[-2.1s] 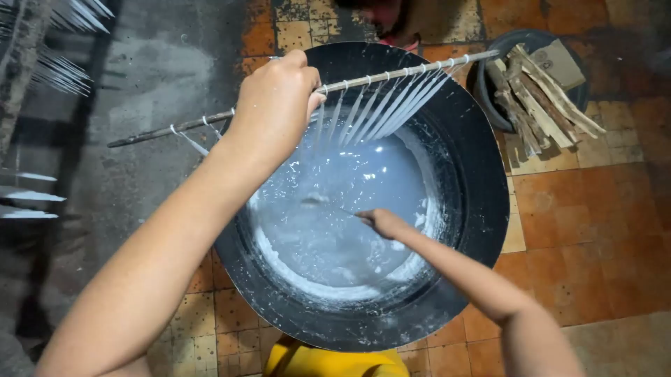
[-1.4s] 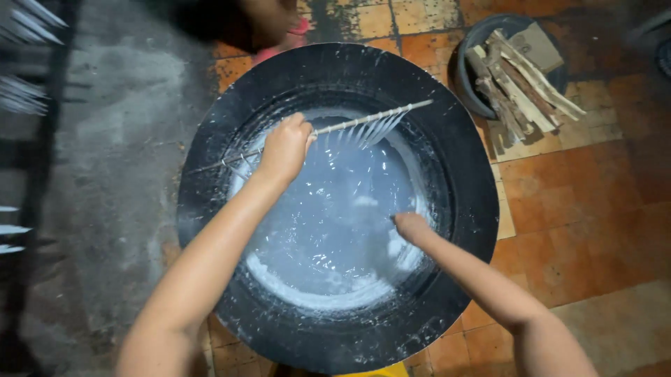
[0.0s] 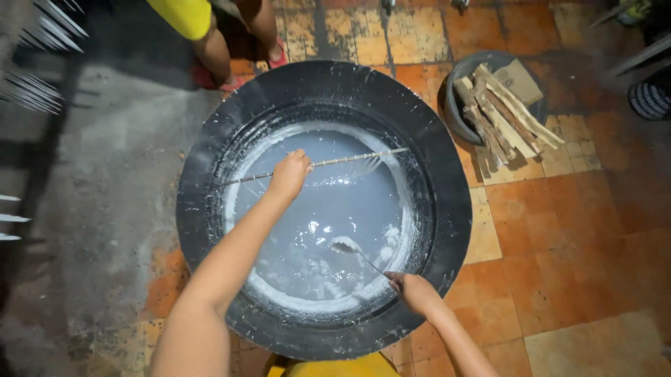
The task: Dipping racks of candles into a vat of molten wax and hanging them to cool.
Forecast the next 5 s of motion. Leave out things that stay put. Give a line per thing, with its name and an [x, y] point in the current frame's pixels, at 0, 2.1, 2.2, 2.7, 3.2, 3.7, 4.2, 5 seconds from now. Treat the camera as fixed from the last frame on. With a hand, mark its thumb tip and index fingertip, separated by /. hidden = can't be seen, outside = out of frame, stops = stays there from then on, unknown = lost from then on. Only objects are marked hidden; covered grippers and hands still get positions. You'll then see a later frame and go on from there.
wooden rod of hanging white candles: [317, 167] [296, 122] [302, 124] [315, 121] [291, 104] [297, 121] [314, 143] [316, 186]
wax-coated ladle: [362, 257] [372, 256] [372, 259] [379, 205] [328, 169] [334, 203] [367, 212] [367, 255]
left hand: [309, 169]/[304, 169] [293, 0]/outside [301, 27]/[271, 18] [296, 93]/[282, 88] [279, 98]/[269, 92] [292, 116]/[281, 112] [305, 146]/[301, 144] [313, 194]/[311, 194]
right hand: [390, 280]/[385, 273] [395, 285]/[386, 278] [395, 286]/[389, 279] [394, 230]/[390, 221] [335, 190]/[331, 184] [365, 218]/[353, 215] [383, 226]/[383, 231] [406, 278]/[390, 275]

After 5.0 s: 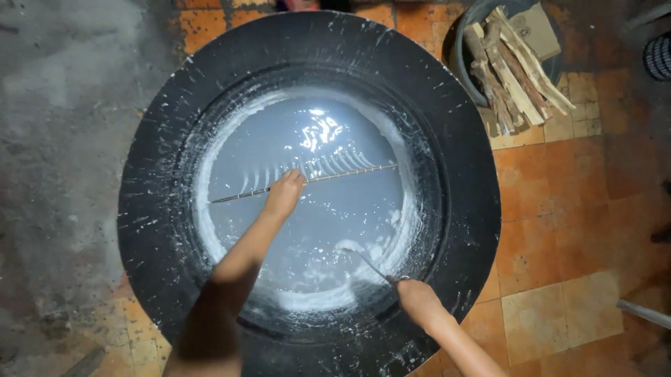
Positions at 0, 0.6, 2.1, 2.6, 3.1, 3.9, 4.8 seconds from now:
wooden rod of hanging white candles: [306, 176] [311, 186] hidden hidden [287, 229] [260, 186] [318, 152]
wax-coated ladle: [367, 262] [367, 273] [396, 301] [388, 275] [380, 190] [314, 234] [386, 263]
right hand: [412, 293]/[393, 285] [413, 308]/[384, 291] [416, 333]/[408, 317] [412, 309]/[406, 295] [386, 208]/[384, 205] [357, 244]/[345, 238] [417, 275]/[417, 277]

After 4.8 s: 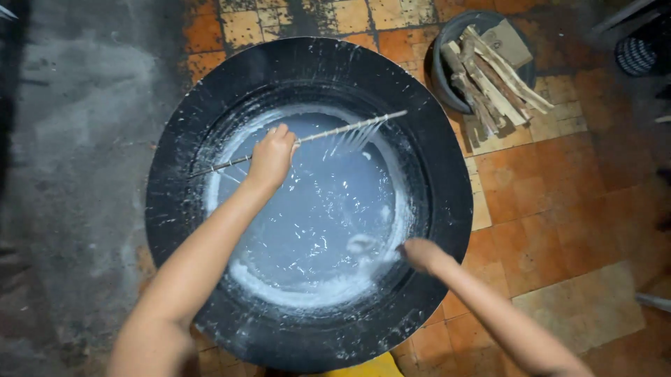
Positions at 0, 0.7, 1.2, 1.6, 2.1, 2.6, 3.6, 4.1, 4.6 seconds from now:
wooden rod of hanging white candles: [304, 143] [305, 184] [304, 177] [312, 181] [320, 190] [206, 211] [224, 114] [225, 109] [256, 129]
wax-coated ladle: [377, 247] [369, 245] [357, 240] [355, 251] [366, 259] [376, 258] [342, 148] [291, 243] [353, 149]
left hand: [296, 147]/[290, 147] [293, 198]/[299, 195] [301, 184]/[297, 185] [306, 184]/[300, 186] [308, 164]/[284, 166] [194, 89]/[145, 90] [200, 77]/[177, 87] [207, 94]/[189, 100] [239, 133]/[226, 130]
right hand: [407, 254]/[407, 258] [410, 270]/[393, 266] [391, 269]/[381, 258] [387, 282]/[379, 271] [390, 284]/[389, 292] [396, 291]/[400, 289] [350, 177]/[345, 172] [319, 245]/[312, 243] [365, 166]/[362, 168]

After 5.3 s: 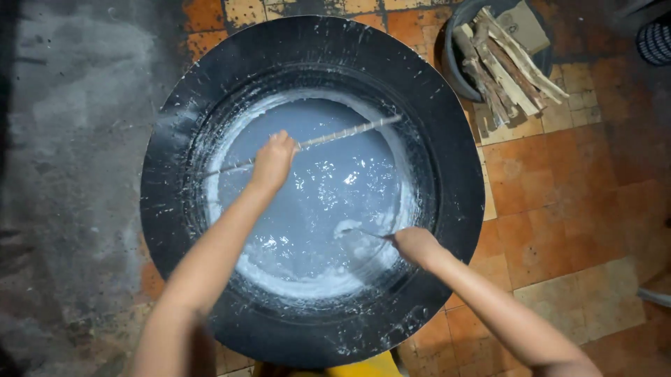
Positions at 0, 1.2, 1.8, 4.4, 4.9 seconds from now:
wooden rod of hanging white candles: [306, 147] [310, 175] [330, 193] hidden hidden
wax-coated ladle: [366, 232] [360, 230] [369, 256] [344, 203] [348, 203]
left hand: [296, 151]/[291, 150] [305, 180]/[301, 179] [320, 180]/[306, 177] unknown
right hand: [400, 246]/[399, 246] [388, 255]/[380, 247] [394, 274]/[386, 265] [377, 211]/[359, 205] [377, 224]/[376, 212]

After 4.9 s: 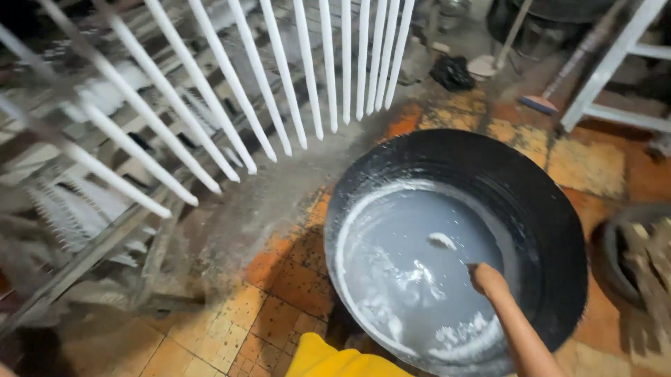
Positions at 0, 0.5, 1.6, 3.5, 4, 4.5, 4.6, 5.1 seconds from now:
wooden rod of hanging white candles: hidden [437, 141] [446, 214] hidden hidden outside outside [64, 96]
wax-coated ladle: [455, 253] [473, 287] [457, 298] [416, 249] [273, 195] [245, 121] [241, 103] [231, 84]
right hand: [471, 279]/[474, 276] [494, 310]/[494, 313] [467, 329]/[463, 324] [406, 296]/[399, 305] [280, 250]/[277, 263] [258, 162]/[258, 170] [255, 144]/[255, 153] [243, 119]/[247, 127]

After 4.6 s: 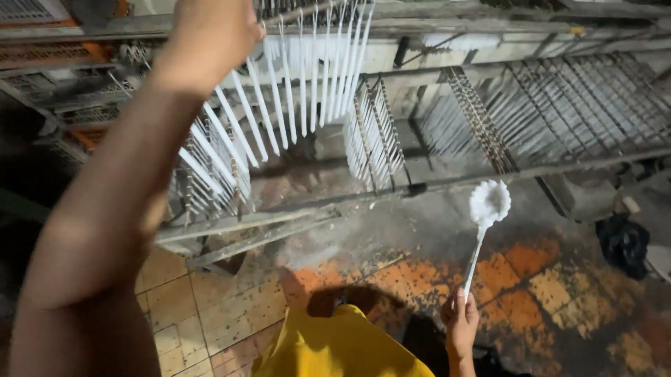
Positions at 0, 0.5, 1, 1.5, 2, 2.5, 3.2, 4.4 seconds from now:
wooden rod of hanging white candles: [270, 89] [313, 91] [326, 123] [340, 132] [344, 133] [343, 131] [343, 130] [344, 137]
wax-coated ladle: [481, 232] [473, 185] [438, 174] [418, 158] [422, 163] [422, 151] [406, 139] [373, 141]
left hand: [253, 30]/[253, 39] [303, 87]/[296, 94] [322, 130]/[319, 133] [343, 135]/[337, 140] [348, 136]/[342, 140] [319, 137]/[313, 145] [359, 183]/[353, 188] [271, 165]/[269, 167]
right hand: [462, 291]/[454, 301] [461, 240]/[460, 254] [438, 228]/[439, 237] [422, 206]/[427, 219] [426, 211]/[430, 223] [420, 202]/[422, 214] [398, 187]/[395, 198] [384, 193]/[386, 205]

